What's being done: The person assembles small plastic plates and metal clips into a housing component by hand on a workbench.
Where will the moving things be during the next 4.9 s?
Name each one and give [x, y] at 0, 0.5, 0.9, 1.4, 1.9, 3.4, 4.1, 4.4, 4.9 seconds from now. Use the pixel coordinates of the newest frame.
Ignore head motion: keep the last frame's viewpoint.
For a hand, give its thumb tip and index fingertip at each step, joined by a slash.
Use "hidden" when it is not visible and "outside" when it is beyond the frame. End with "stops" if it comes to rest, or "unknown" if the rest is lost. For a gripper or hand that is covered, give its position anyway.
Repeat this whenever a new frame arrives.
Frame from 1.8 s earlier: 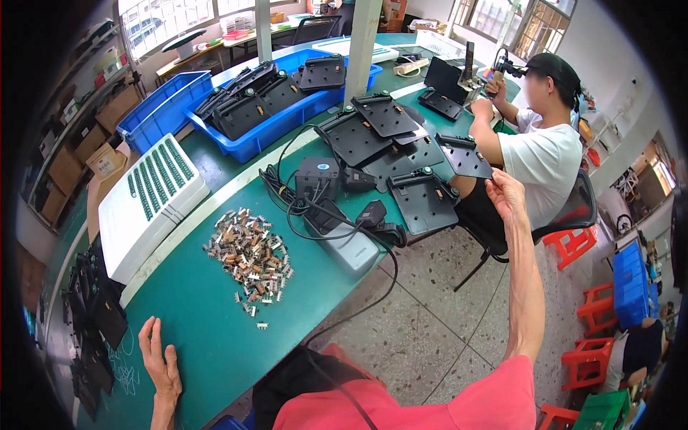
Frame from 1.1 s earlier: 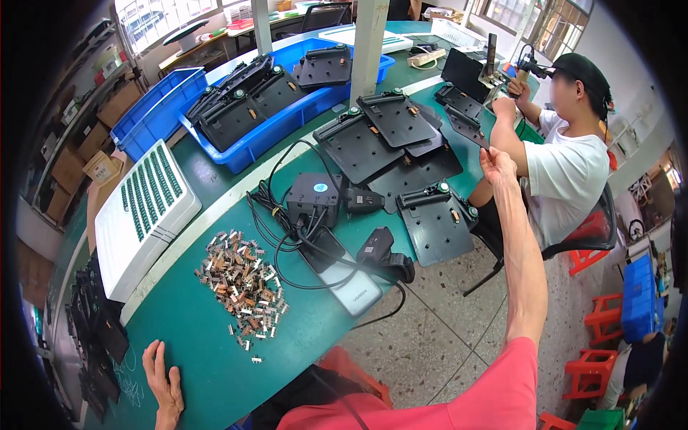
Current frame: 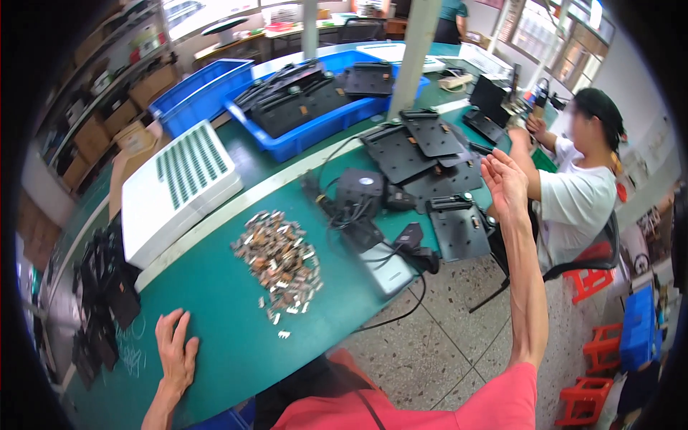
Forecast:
black plastic housing plate: hidden hidden hidden hidden outside outside [117, 427] [181, 346] [209, 332]
left hand: [194, 341]/[184, 317] [209, 331]/[198, 312] [170, 313]/[165, 313] unknown
right hand: [493, 158]/[493, 151] [214, 340]/[209, 330] [203, 305]/[202, 304] [200, 303]/[200, 301] [204, 300]/[205, 296] [204, 299]/[206, 293] [204, 305]/[202, 304] [208, 282]/[207, 278] [182, 177]/[179, 175]

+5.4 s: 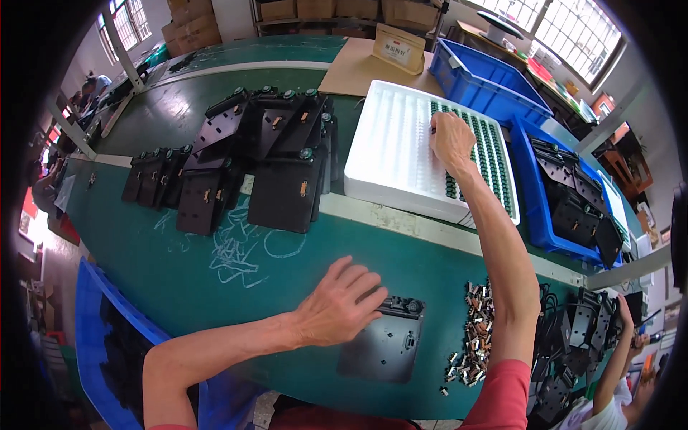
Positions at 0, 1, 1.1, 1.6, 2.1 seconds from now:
small round green circuit board: hidden [435, 128] [434, 128] [433, 135] [427, 234]
right hand: [438, 129]/[435, 128] [438, 127]/[440, 121] [437, 123]/[441, 119] [433, 136]/[436, 133] [432, 234]/[424, 220]

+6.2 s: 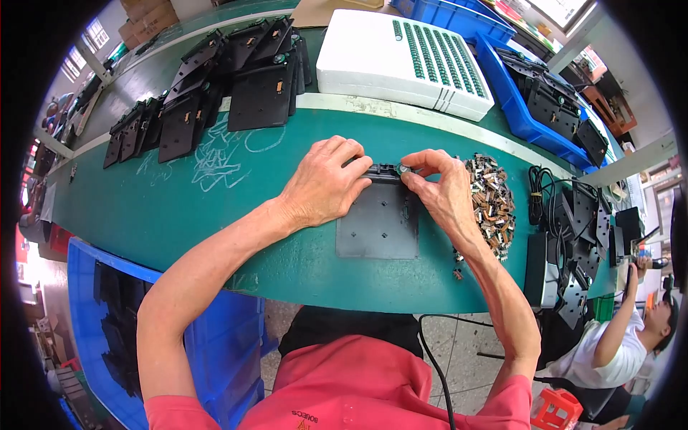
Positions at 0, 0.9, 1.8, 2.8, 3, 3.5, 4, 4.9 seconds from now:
small metal and brown slide switch: hidden hidden hidden [418, 219] [415, 219] [416, 208] [411, 210] [406, 207]
right hand: [406, 175]/[409, 162] [462, 188]/[460, 173] [460, 235]/[459, 224] [422, 222]/[418, 211] [421, 221]/[415, 212] [423, 219]/[421, 205] [421, 213]/[416, 204] [417, 217]/[410, 199]

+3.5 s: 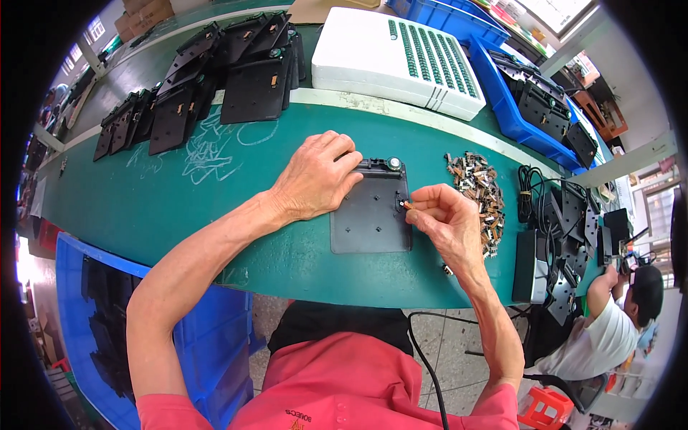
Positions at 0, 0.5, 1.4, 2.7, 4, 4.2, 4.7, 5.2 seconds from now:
black plastic housing plate: [371, 207] [371, 207] [371, 207] [371, 207] [370, 203] [393, 203] [594, 266] [581, 294]
small round green circuit board: [394, 163] [394, 163] [394, 163] [394, 163] [384, 154] [408, 152] [617, 230] [593, 282]
small metal and brown slide switch: [406, 204] [402, 205] [397, 202] [405, 201] [393, 192] [415, 191] [603, 262] [585, 299]
left hand: [353, 178]/[356, 161] [354, 178]/[356, 161] [355, 178]/[358, 161] [357, 179]/[355, 163] [345, 168]/[341, 156] [349, 170]/[352, 145] [336, 160]/[341, 133] [334, 160]/[339, 136]
right hand: [414, 214]/[412, 201] [412, 209]/[407, 200] [408, 213]/[401, 195] [408, 205]/[410, 200] [406, 231]/[406, 207] [431, 231]/[425, 206] [600, 306]/[601, 285] [580, 324]/[582, 315]

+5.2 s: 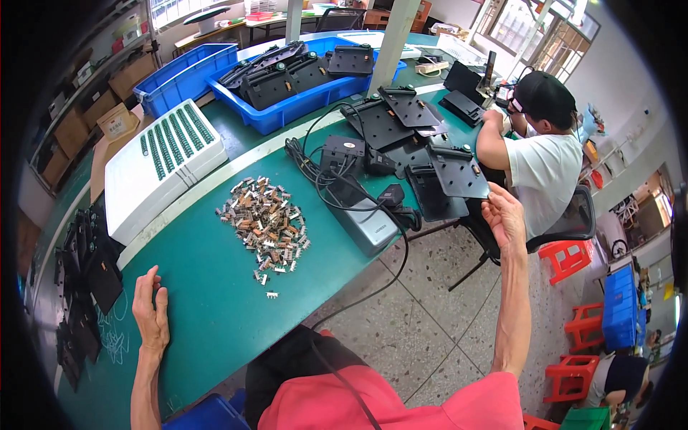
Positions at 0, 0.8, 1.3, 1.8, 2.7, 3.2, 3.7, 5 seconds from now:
black plastic housing plate: [459, 172] [430, 181] [432, 185] [432, 185] hidden hidden hidden hidden
black plastic housing plate: hidden hidden hidden hidden hidden outside outside [176, 305]
small round green circuit board: [467, 148] [442, 156] [443, 157] hidden hidden hidden hidden hidden
small metal and brown slide switch: [475, 169] [449, 178] [450, 178] hidden hidden hidden hidden hidden
left hand: [162, 287]/[154, 268] [163, 288]/[157, 271] [165, 288]/[159, 271] [179, 286]/[171, 270] [70, 318]/[59, 304] unknown
right hand: [491, 192]/[488, 183] [458, 201]/[457, 192] [464, 200]/[462, 197] [358, 236]/[349, 218] [182, 300]/[188, 300] [185, 308]/[191, 309] [186, 313]/[191, 314] [196, 277]/[190, 266]

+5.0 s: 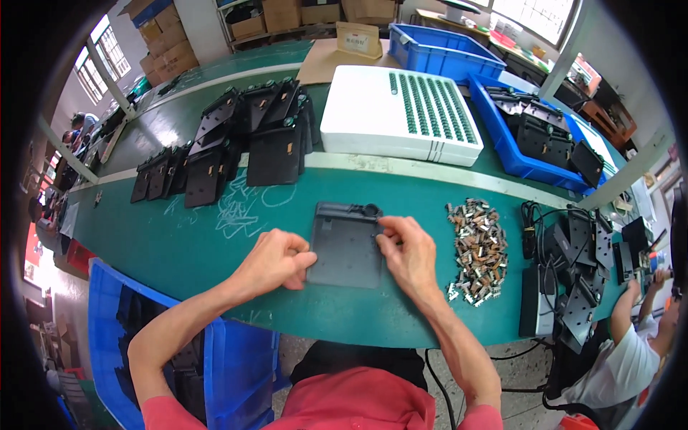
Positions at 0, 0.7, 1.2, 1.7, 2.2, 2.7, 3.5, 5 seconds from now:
small round green circuit board: hidden hidden hidden hidden hidden [373, 141] [370, 219] [373, 230]
left hand: [311, 260]/[306, 258] [362, 293]/[372, 250] [366, 300]/[375, 258] [376, 295]/[378, 255] [379, 290]/[382, 248] [376, 285]/[382, 244] [361, 286]/[371, 246] [358, 270]/[364, 232]
right hand: [381, 238]/[383, 224] [410, 107]/[408, 104] [401, 91]/[396, 88] [408, 95]/[408, 90] [402, 75]/[404, 78] [375, 136]/[373, 133] [375, 226]/[372, 214] [380, 240]/[379, 228]

